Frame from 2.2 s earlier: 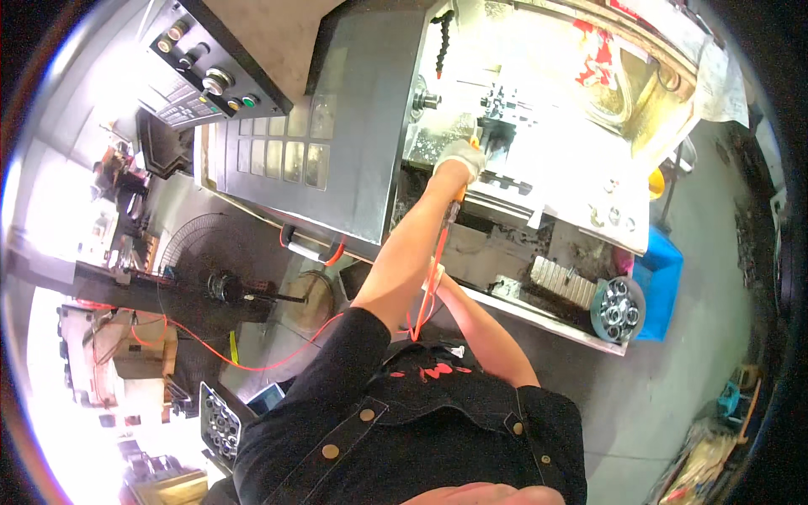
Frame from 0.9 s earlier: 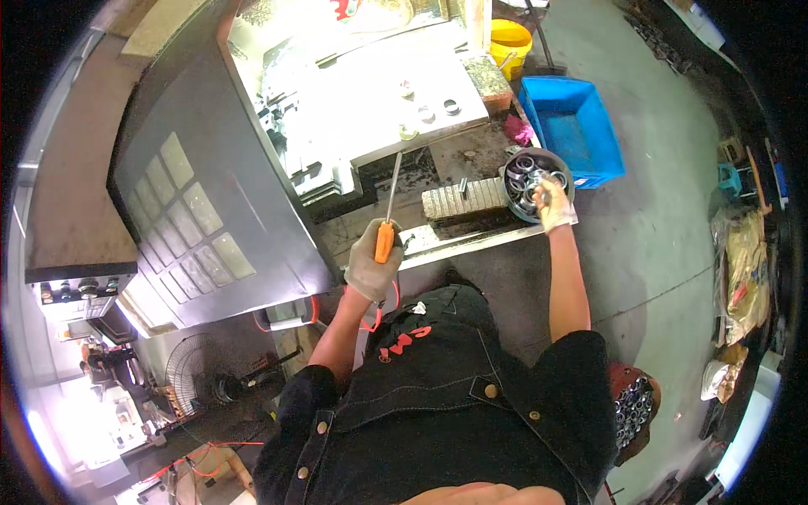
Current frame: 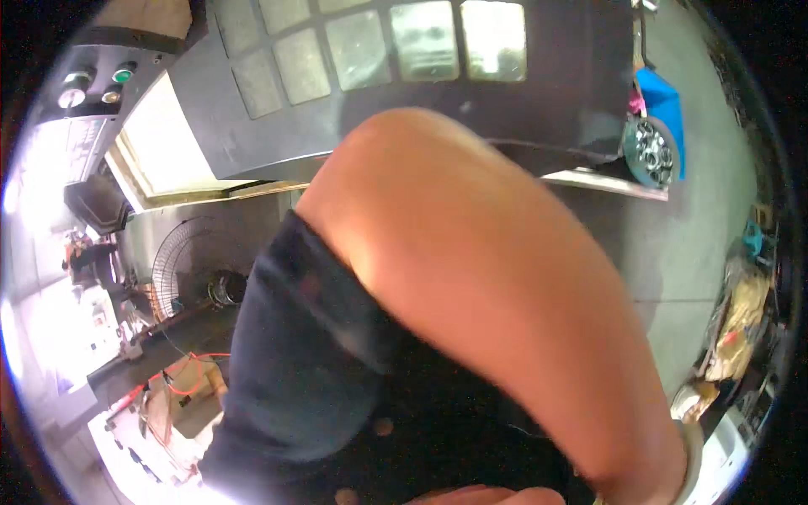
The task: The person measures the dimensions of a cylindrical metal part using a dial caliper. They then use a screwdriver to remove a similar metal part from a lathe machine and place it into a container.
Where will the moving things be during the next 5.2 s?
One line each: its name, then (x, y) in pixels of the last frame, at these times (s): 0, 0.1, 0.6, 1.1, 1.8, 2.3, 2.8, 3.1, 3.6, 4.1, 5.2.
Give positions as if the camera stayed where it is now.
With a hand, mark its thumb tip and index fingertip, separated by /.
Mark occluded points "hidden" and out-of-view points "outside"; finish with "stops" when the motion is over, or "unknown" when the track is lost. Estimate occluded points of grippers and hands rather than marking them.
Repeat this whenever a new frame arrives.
orange air blow gun: (533, 360) (517, 398) (459, 501) outside (415, 455) (403, 449) (413, 450) (443, 436) (476, 430) (462, 437) (425, 465)
metal ring: hidden hidden hidden hidden hidden (316, 419) (327, 480) hidden hidden hidden (424, 492)
left hand: (618, 400)/(646, 388) (536, 444)/(569, 438) outside outside (404, 449)/(405, 454) (392, 445)/(395, 450) (404, 446)/(405, 453) (433, 435)/(436, 439) (458, 430)/(467, 431) (448, 433)/(452, 440) (414, 462)/(417, 466)
right hand: (559, 234)/(554, 229) (541, 255)/(538, 249) (487, 344)/(491, 341) (423, 381)/(427, 378) (313, 427)/(316, 422) (312, 423)/(314, 422) (331, 478)/(337, 478) (330, 478)/(338, 481) (331, 481)/(340, 484) (333, 482)/(339, 485) (421, 491)/(426, 487)

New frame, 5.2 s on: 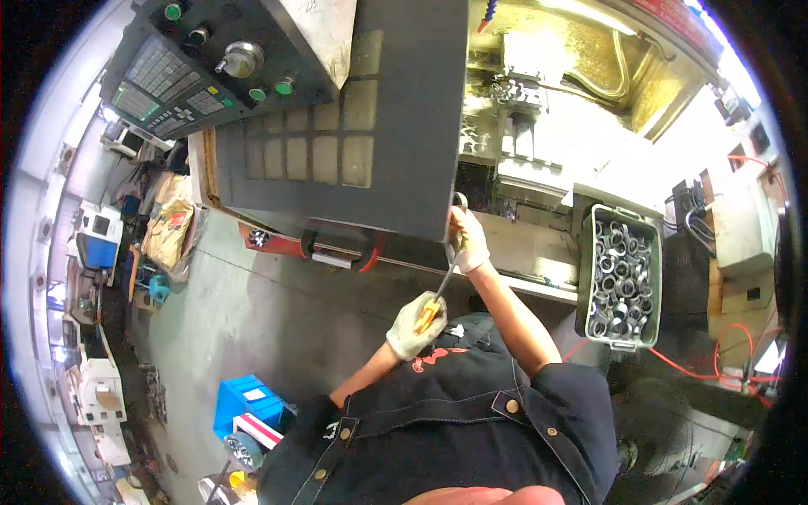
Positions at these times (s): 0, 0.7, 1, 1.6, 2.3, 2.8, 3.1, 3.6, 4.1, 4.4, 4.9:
orange air blow gun: (428, 313) (465, 160) (469, 159) (460, 211) (467, 221) (464, 227) (468, 224) (442, 226) (492, 184) (486, 199) (446, 234)
dark grey sliding lathe door: (353, 145) (334, 143) stops
metal ring: (458, 202) (510, 214) (523, 170) (542, 107) (587, 72) (638, 53) (600, 7) (458, 98) (514, 161) (582, 134) (562, 110)
left hand: (442, 319)/(441, 308) (470, 172)/(461, 177) (474, 171)/(464, 173) (469, 219)/(458, 217) (473, 229)/(464, 228) (472, 235)/(462, 232) (474, 233)/(465, 229) (461, 223)/(453, 214) (509, 197)/(505, 185) (508, 212)/(503, 205) (476, 245)/(465, 240)
right hand: (462, 208)/(456, 210) (509, 213)/(498, 215) (525, 176)/(519, 173) (547, 114)/(543, 104) (583, 78)/(587, 72) (626, 56)/(628, 54) (584, 15)/(584, 12) (444, 110)/(446, 103) (508, 175)/(510, 171) (577, 136)/(571, 129) (565, 116)/(567, 120)

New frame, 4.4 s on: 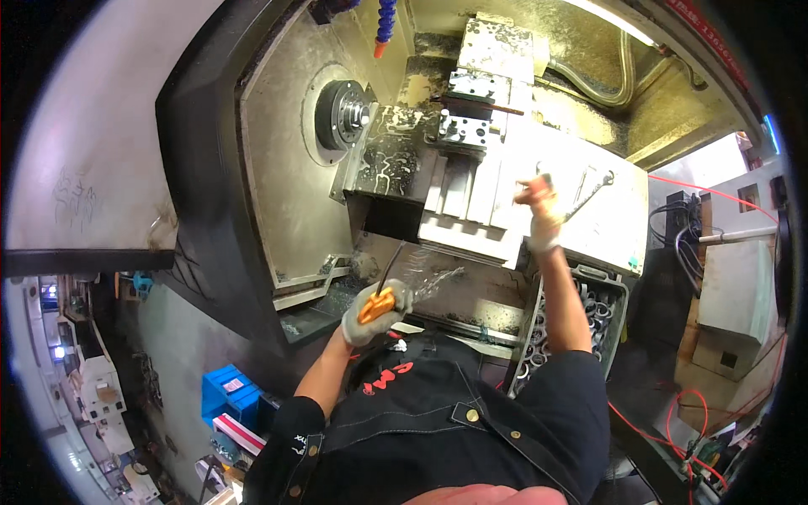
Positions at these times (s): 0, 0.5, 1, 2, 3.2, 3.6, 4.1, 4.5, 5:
orange air blow gun: (376, 304) (321, 356) (327, 339) (375, 316) (353, 339) (300, 394) (313, 312) (362, 219) (375, 212)
metal ring: (544, 184) (537, 121) (568, 126) (553, 135) (597, 151) (444, 256) (453, 297) (454, 311) (504, 331)
left hand: (399, 322)/(397, 309) (348, 370)/(343, 357) (349, 349)/(346, 337) (393, 327)/(394, 314) (382, 351)/(379, 337) (335, 407)/(329, 394) (333, 319)/(330, 301) (375, 231)/(370, 227) (381, 226)/(377, 221)
right hand: (534, 190)/(530, 174) (539, 130)/(542, 134) (560, 132)/(558, 139) (545, 137)/(552, 143) (587, 159)/(589, 154) (455, 280)/(443, 270) (439, 305)/(436, 302) (438, 319)/(440, 311) (512, 337)/(502, 322)

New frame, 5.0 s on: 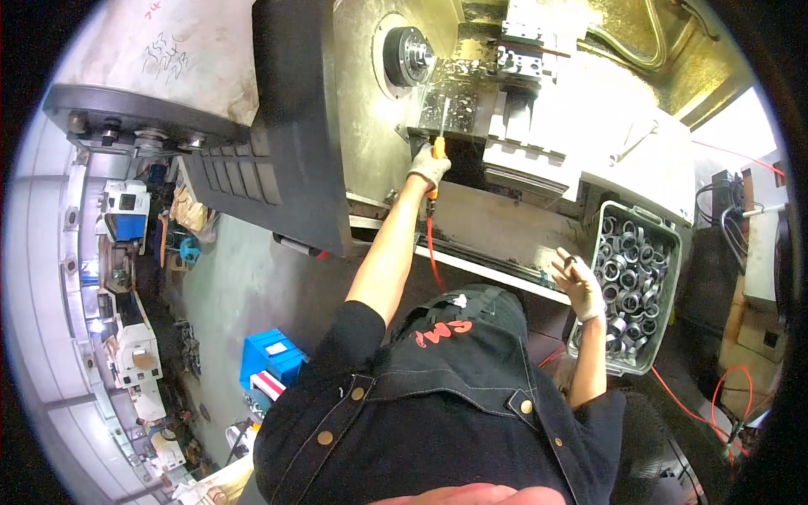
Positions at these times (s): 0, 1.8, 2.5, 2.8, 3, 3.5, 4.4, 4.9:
orange air blow gun: (439, 149) (413, 141) (413, 135) (423, 131) (433, 142) (411, 234) (248, 253) (234, 203)
metal ring: (568, 264) (440, 36) (441, 52) (451, 61) (448, 70) (433, 53) (426, 58) (420, 56)
metal ring: (427, 58) (427, 58) (439, 72) (449, 81) hidden hidden hidden hidden
left hand: (446, 162)/(441, 159) (420, 157)/(411, 158) (420, 148)/(412, 149) (424, 145)/(411, 145) (433, 157)/(421, 155) (420, 238)/(412, 232) (256, 247)/(242, 234) (250, 198)/(225, 184)
right hand: (577, 268)/(566, 256) (425, 68)/(439, 48) (440, 54)/(439, 61) (447, 62)/(450, 61) (446, 60)/(449, 61) (427, 66)/(437, 55) (432, 62)/(436, 56) (428, 60)/(437, 60)

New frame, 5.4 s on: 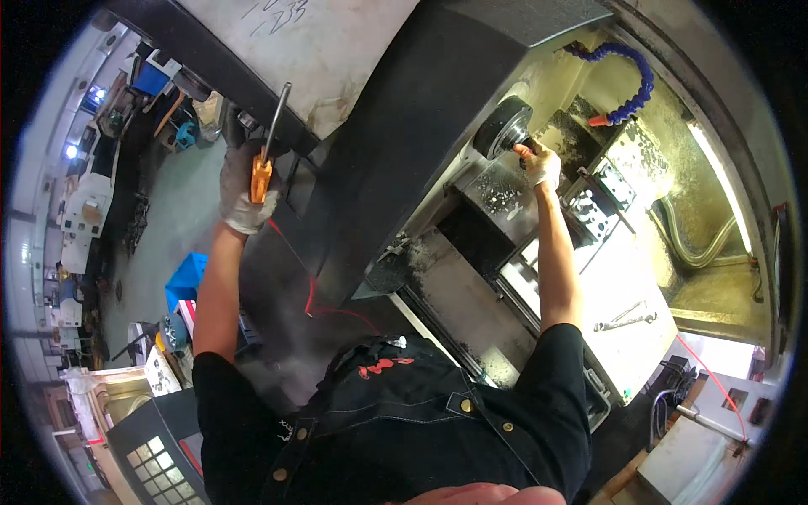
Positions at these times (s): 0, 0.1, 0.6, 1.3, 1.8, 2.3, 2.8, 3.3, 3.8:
orange air blow gun: (261, 175) (263, 178) (295, 180) (273, 217) (281, 336) (258, 369) (235, 385) (232, 395) (252, 426)
dark grey sliding lathe door: (366, 177) (366, 177) (366, 177) (339, 205) (359, 271) (373, 331) hidden hidden hidden
metal ring: (524, 143) (526, 143) (506, 144) (506, 144) hidden hidden hidden hidden hidden
metal ring: hidden hidden (480, 201) (374, 312) (445, 390) (273, 320) (200, 331) (185, 363) hidden
left hand: (277, 176)/(267, 147) (278, 177)/(268, 146) (307, 185)/(298, 159) (287, 232)/(283, 197) (289, 345)/(285, 320) (263, 373)/(256, 357) (239, 386)/(232, 379) (233, 391)/(227, 392) (251, 423)/(247, 424)
right hand: (515, 147)/(525, 140) (517, 146)/(529, 139) (492, 181)/(478, 188) (365, 299)/(368, 285) (466, 376)/(462, 366) (271, 302)/(267, 308) (201, 337)/(198, 327) (181, 359)/(183, 361) (178, 377)/(184, 383)

